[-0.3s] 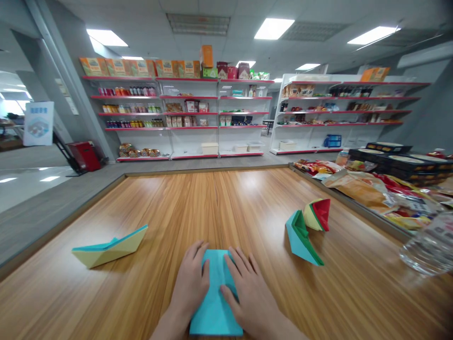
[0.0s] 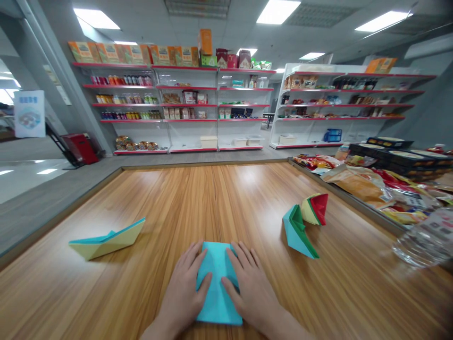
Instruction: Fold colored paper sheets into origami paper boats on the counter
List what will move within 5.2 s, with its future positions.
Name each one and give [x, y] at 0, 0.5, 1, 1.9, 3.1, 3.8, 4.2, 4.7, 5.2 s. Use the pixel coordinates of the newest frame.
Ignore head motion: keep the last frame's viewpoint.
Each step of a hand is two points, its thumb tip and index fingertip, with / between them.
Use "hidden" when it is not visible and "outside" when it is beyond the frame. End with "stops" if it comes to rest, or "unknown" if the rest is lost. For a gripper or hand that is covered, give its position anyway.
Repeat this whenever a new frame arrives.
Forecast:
light blue folded paper: [218, 280] [216, 276] [211, 285] [212, 278] [212, 265] [210, 275] [213, 260] [212, 264] [208, 270]
left hand: [207, 271]/[208, 248] [213, 275]/[209, 247] [204, 258]/[204, 242] [206, 253]/[207, 255] [206, 253]/[212, 253] [194, 243]/[201, 259] [206, 252]/[207, 262] [201, 248]/[198, 270] [202, 248]/[206, 252]
right hand: [226, 278]/[225, 249] [221, 271]/[224, 243] [227, 261]/[234, 234] [219, 267]/[221, 248] [219, 267]/[223, 244] [218, 270]/[220, 244] [220, 264]/[223, 242] [221, 268]/[212, 247] [218, 280]/[201, 266]

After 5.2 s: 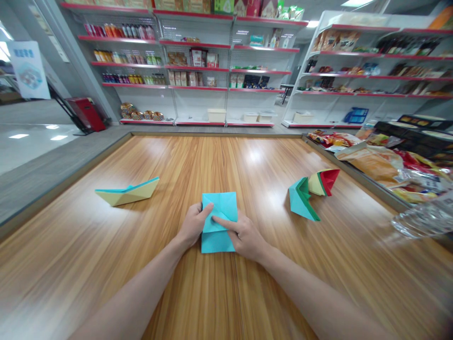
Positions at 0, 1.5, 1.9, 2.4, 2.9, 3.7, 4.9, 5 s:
light blue folded paper: [219, 221] [226, 220] [224, 218] [222, 225] [229, 225] [229, 193] [220, 221] [222, 223]
left hand: [215, 204]/[218, 208] [217, 206]/[207, 223] [212, 201]/[205, 221] [206, 199]/[206, 215] [221, 212]/[212, 227] [196, 192]/[216, 198] [215, 224]/[223, 205] [217, 230]/[225, 208]
right hand: [228, 229]/[214, 218] [230, 220]/[222, 216] [230, 216]/[228, 201] [226, 224]/[224, 223] [229, 216]/[225, 215] [243, 207]/[239, 199] [236, 232]/[219, 218] [239, 227]/[223, 211]

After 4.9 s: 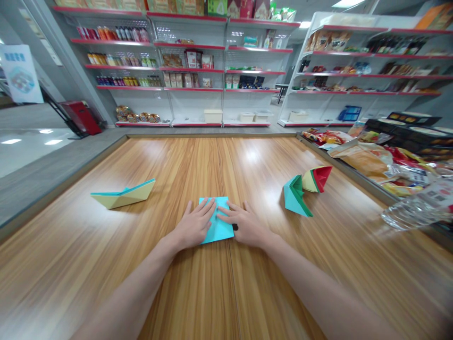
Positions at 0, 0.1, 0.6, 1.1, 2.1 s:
left hand: [211, 223]/[218, 205] [213, 229]/[220, 207] [213, 231]/[217, 223] [211, 236]/[217, 231] [206, 232]/[219, 228]
right hand: [232, 230]/[215, 217] [234, 225]/[218, 210] [225, 237]/[216, 234] [237, 219]/[225, 222] [230, 229]/[221, 232]

